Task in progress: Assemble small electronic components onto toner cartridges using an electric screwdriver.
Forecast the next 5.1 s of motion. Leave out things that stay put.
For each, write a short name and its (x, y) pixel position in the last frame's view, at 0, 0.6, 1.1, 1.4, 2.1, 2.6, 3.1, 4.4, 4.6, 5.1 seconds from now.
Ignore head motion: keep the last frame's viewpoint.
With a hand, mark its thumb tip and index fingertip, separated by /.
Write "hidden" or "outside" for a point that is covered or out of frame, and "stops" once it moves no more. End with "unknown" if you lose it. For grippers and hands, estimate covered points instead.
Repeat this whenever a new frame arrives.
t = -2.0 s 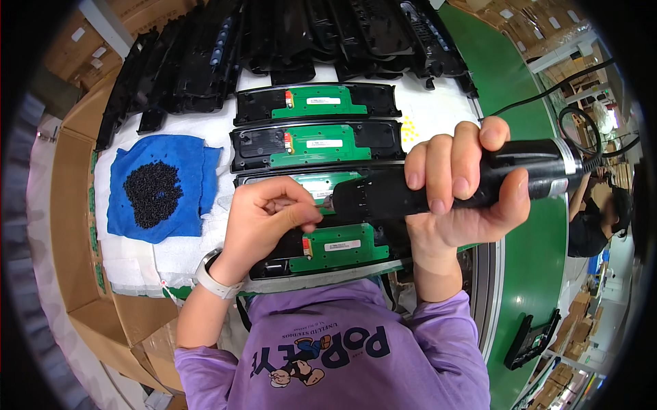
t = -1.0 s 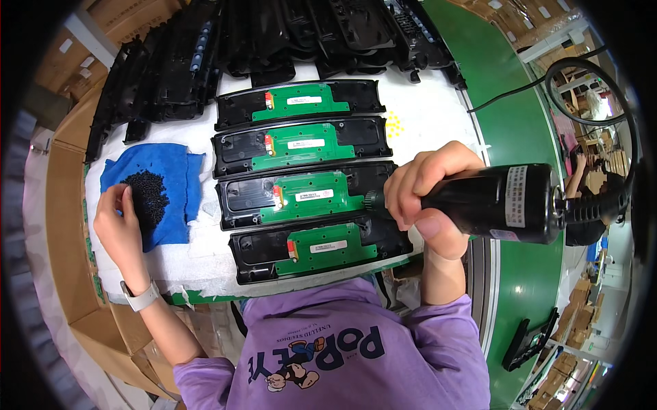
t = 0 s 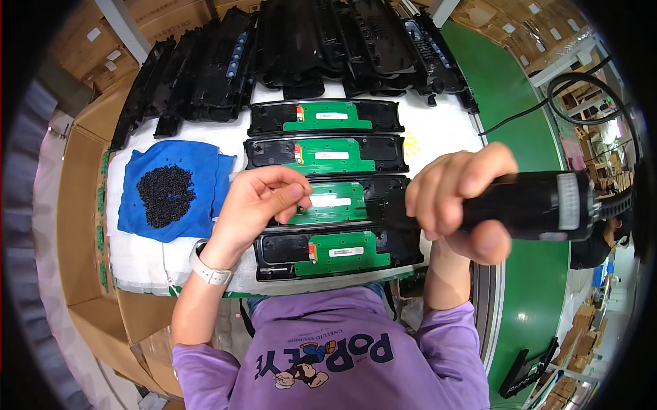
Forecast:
black electric screwdriver: (488, 206) (444, 181) (436, 179) (430, 180) (428, 167) (399, 211) (381, 236) (424, 179) (406, 169) (392, 175)
left hand: (299, 187)/(306, 187) (307, 214)/(313, 214) (300, 208)/(304, 207) (303, 211)/(307, 210) (305, 217)/(308, 219) (292, 189)/(296, 190) (295, 188)/(300, 190) (291, 204)/(296, 195) (277, 192)/(281, 183) (280, 185)/(289, 190)
right hand: (491, 237)/(469, 176) (514, 190)/(469, 126) (495, 166)/(455, 120) (488, 171)/(448, 120) (477, 140)/(441, 105) (352, 241)/(358, 189) (308, 242)/(319, 228) (499, 156)/(456, 114) (405, 166)/(384, 131) (332, 184)/(345, 152)

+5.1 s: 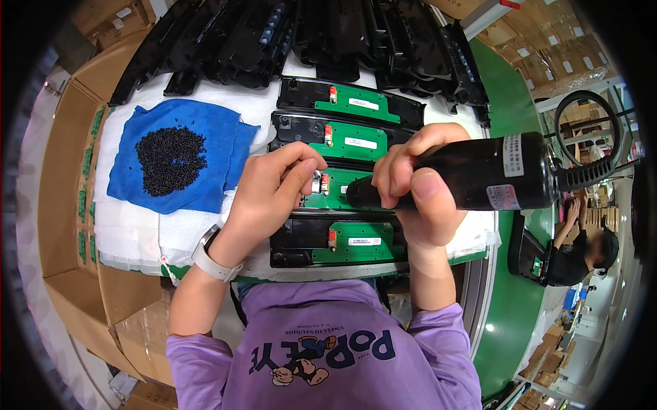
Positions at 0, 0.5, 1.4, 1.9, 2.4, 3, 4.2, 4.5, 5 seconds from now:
black electric screwdriver: (462, 176) (447, 176) (472, 182) (469, 174) (446, 179) (398, 212) (469, 176) (471, 153) (446, 140)
left hand: (313, 164)/(320, 171) (309, 156)/(318, 164) (325, 196)/(330, 189) (317, 183)/(322, 181) (288, 143)/(298, 139) (257, 126)/(270, 129) (323, 184)/(319, 181) (307, 175)/(297, 138) (169, 150)/(163, 148)
right hand: (404, 173)/(416, 144) (355, 184)/(369, 157) (537, 177)/(511, 136) (543, 156)/(520, 118) (469, 177)/(430, 131) (301, 221)/(330, 180) (544, 178)/(519, 127) (509, 141)/(471, 102) (389, 136)/(401, 109)

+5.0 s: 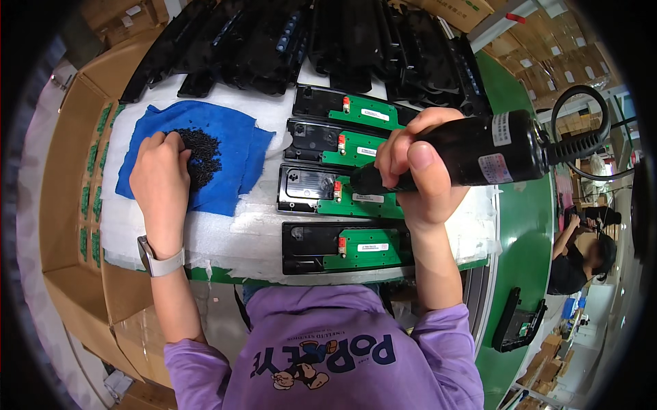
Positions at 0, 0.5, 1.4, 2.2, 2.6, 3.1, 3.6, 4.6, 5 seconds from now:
black electric screwdriver: (457, 154) (434, 126) (500, 176) (499, 197) (489, 203) (476, 240) (457, 255) (478, 221) (485, 245)
left hand: (183, 151)/(177, 149) (185, 134)/(181, 139) (291, 156)/(294, 162) (344, 205)/(339, 201) (342, 203)/(341, 204) (342, 189)/(344, 190) (350, 200)/(355, 190) (347, 224)/(355, 212) (322, 180)/(339, 176)
right hand: (407, 148)/(417, 123) (358, 137)/(374, 127) (513, 170)/(491, 128) (555, 202)/(535, 157) (547, 201)/(528, 158) (441, 266)/(437, 215) (375, 271)/(394, 252) (534, 222)/(514, 186) (472, 264)/(464, 218)

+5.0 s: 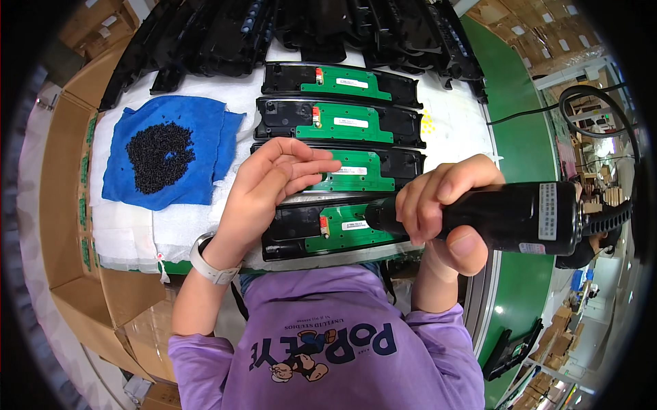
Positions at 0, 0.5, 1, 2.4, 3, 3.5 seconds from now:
black electric screwdriver: (483, 216) (474, 230) (475, 241) (498, 200) (502, 213) (507, 216)
left hand: (293, 156)/(313, 150) (310, 164)/(317, 168) (319, 171)/(318, 177) (314, 171)/(322, 163) (292, 143)/(305, 151) (314, 174)/(308, 166)
right hand: (466, 241)/(453, 184) (394, 251)/(416, 206) (411, 261)/(424, 210) (543, 205)/(513, 160) (465, 223)/(465, 182) (505, 236)/(489, 188)

